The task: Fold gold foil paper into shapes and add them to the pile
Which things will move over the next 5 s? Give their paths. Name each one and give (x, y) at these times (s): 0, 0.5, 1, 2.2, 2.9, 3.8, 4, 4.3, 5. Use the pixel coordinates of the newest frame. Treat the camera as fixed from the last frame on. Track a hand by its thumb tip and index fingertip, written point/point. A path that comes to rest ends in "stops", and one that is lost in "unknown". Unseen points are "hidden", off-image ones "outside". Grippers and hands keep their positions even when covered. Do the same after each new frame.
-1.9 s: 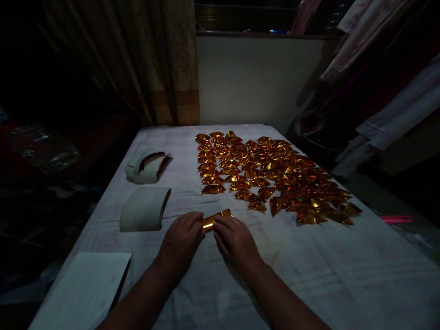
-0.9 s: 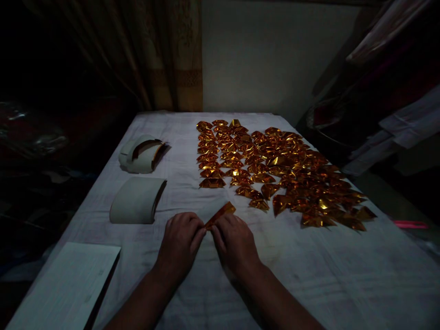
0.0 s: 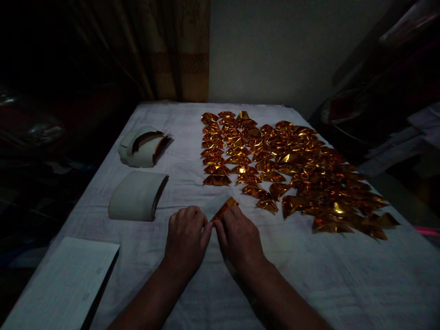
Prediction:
gold foil paper sheet: (217, 207) (217, 208) (219, 210) (222, 214) (220, 219) (219, 215) stops
left hand: (208, 222)/(205, 228) (206, 223)/(205, 226) (204, 223)/(204, 225) (210, 226)/(213, 226) (218, 239)/(222, 223) (221, 242)/(228, 225) stops
right hand: (219, 220)/(219, 223) (220, 220)/(219, 223) (216, 223)/(220, 223) (235, 215)/(232, 197) (235, 221)/(229, 220) (231, 217)/(232, 220) (231, 216)/(234, 220) stops

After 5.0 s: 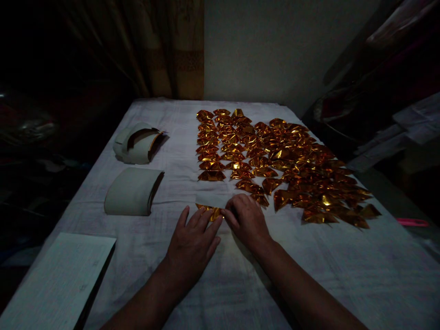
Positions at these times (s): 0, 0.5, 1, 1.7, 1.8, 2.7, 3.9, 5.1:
gold foil paper sheet: (212, 208) (211, 208) (213, 209) (212, 217) (211, 217) (213, 223) (205, 214) (212, 211)
left hand: (216, 235)/(223, 218) (217, 235)/(222, 219) (216, 232)/(223, 217) (203, 225)/(208, 214) (204, 223)/(207, 211) (203, 226)/(204, 227) (199, 215)/(199, 217) (198, 223)/(203, 214)
right hand: (224, 208)/(227, 211) (220, 207)/(226, 207) (227, 206)/(227, 209) (218, 226)/(214, 216) (218, 226)/(214, 216) (221, 227)/(217, 220) (211, 220)/(203, 207) (219, 227)/(219, 204)

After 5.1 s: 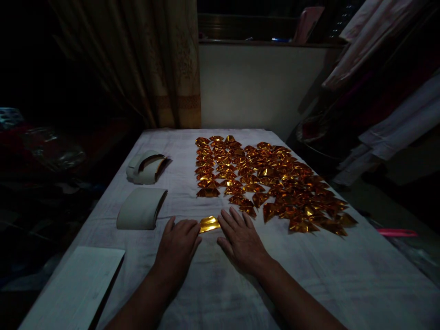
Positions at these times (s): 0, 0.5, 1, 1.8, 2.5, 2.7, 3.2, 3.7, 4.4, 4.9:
left hand: (198, 235)/(202, 227) (195, 230)/(203, 226) (195, 230)/(200, 231) (195, 223)/(199, 221) (209, 240)/(211, 219) (200, 244)/(200, 221) (195, 227)/(195, 224) (197, 225)/(198, 213) (206, 229)/(210, 223) (204, 240)/(210, 234)
right hand: (217, 239)/(216, 217) (215, 237)/(214, 217) (216, 230)/(212, 217) (218, 218)/(215, 213) (212, 236)/(211, 217) (213, 235)/(211, 217) (213, 225)/(211, 220) (218, 216)/(217, 222) (224, 226)/(213, 223) (215, 239)/(215, 238)

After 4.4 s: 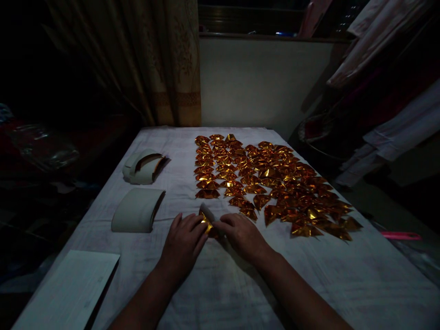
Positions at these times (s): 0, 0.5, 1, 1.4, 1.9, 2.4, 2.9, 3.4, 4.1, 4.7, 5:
gold foil paper sheet: (208, 223) (214, 226) (214, 226) (213, 226) (213, 225) (213, 226) (214, 225) (213, 229) (215, 229) (210, 231) (213, 233)
left hand: (205, 232)/(210, 225) (203, 244)/(210, 238) (207, 239)/(208, 241) (209, 238)/(209, 240) (210, 239)/(208, 240) (209, 240)/(208, 240) (209, 239)/(207, 240) (196, 236)/(203, 234) (208, 241)/(208, 240) (211, 246)/(209, 243) (208, 240)/(210, 239)
right hand: (224, 229)/(213, 226) (214, 243)/(214, 241) (217, 241)/(216, 241) (216, 233)/(218, 237) (215, 233)/(218, 237) (222, 230)/(222, 232) (223, 228)/(222, 229) (237, 231)/(222, 214) (230, 242)/(219, 220) (221, 244)/(217, 243) (226, 240)/(221, 239)

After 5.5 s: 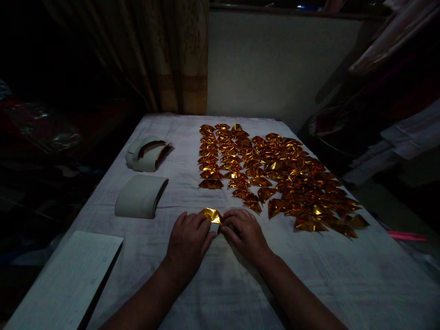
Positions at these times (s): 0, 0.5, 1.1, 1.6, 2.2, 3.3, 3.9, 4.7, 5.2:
left hand: (213, 232)/(211, 229) (217, 231)/(212, 225) (216, 231)/(212, 226) (194, 227)/(200, 223) (195, 222)/(196, 217) (197, 227)/(202, 226) (197, 221)/(199, 226) (199, 222)/(200, 224) (200, 215)/(196, 221)
right hand: (223, 226)/(222, 227) (222, 228)/(223, 226) (222, 225)/(224, 222) (219, 232)/(214, 225) (222, 229)/(215, 222) (217, 230)/(217, 226) (215, 234)/(216, 226) (222, 225)/(218, 223) (224, 218)/(222, 218)

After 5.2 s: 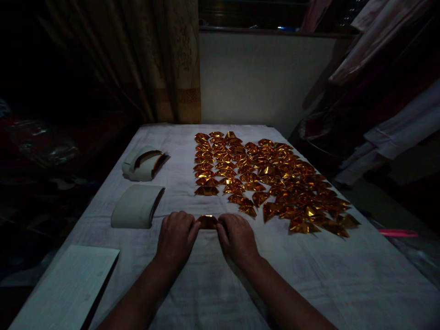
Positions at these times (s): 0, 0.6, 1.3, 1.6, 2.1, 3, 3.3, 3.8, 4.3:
gold foil paper sheet: (208, 222) (206, 222) (207, 222) (209, 222) (204, 222) (205, 224) (204, 224) (199, 226) (202, 223)
left hand: (197, 223)/(193, 229) (194, 222)/(193, 227) (197, 227)/(204, 217) (203, 238)/(206, 218) (201, 236)/(200, 217) (194, 223)/(197, 226) (194, 222)/(194, 219) (197, 230)/(192, 230) (190, 226)/(191, 227)
right hand: (221, 224)/(218, 225) (217, 225)/(211, 216) (209, 239)/(211, 216) (209, 239)/(210, 216) (209, 238)/(210, 215) (214, 224)/(211, 224) (220, 219)/(216, 218) (204, 229)/(205, 227) (213, 215)/(213, 218)

